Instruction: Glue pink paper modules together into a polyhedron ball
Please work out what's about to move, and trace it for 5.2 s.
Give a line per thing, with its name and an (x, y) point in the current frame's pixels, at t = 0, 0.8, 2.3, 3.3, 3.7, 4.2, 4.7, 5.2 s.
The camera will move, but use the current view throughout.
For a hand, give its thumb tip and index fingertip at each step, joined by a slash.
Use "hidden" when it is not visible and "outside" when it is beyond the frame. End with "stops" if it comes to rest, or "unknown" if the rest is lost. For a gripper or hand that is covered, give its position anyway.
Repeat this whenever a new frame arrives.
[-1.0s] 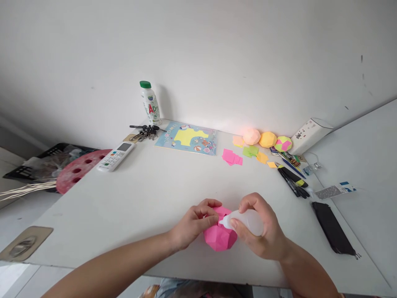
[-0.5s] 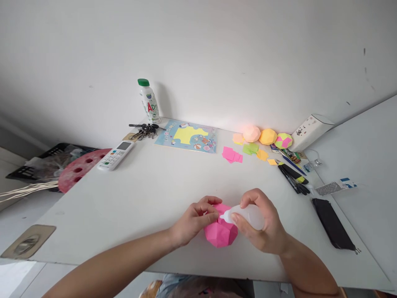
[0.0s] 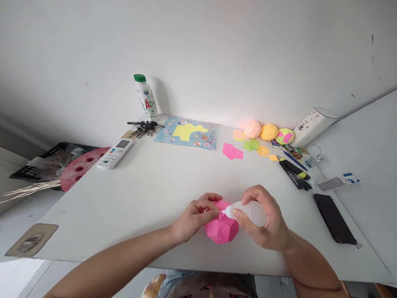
pink paper polyhedron ball: (221, 223) (221, 223) (222, 215) (222, 225) stops
small white glue bottle: (247, 214) (250, 213) (256, 182) stops
left hand: (223, 212)/(221, 219) (222, 212)/(220, 219) (219, 211)/(221, 219) (228, 255)/(236, 211) (230, 254)/(234, 211) stops
right hand: (237, 210)/(245, 208) (238, 210)/(248, 207) (262, 194)/(258, 192) (232, 227)/(233, 229) (232, 229)/(234, 232) stops

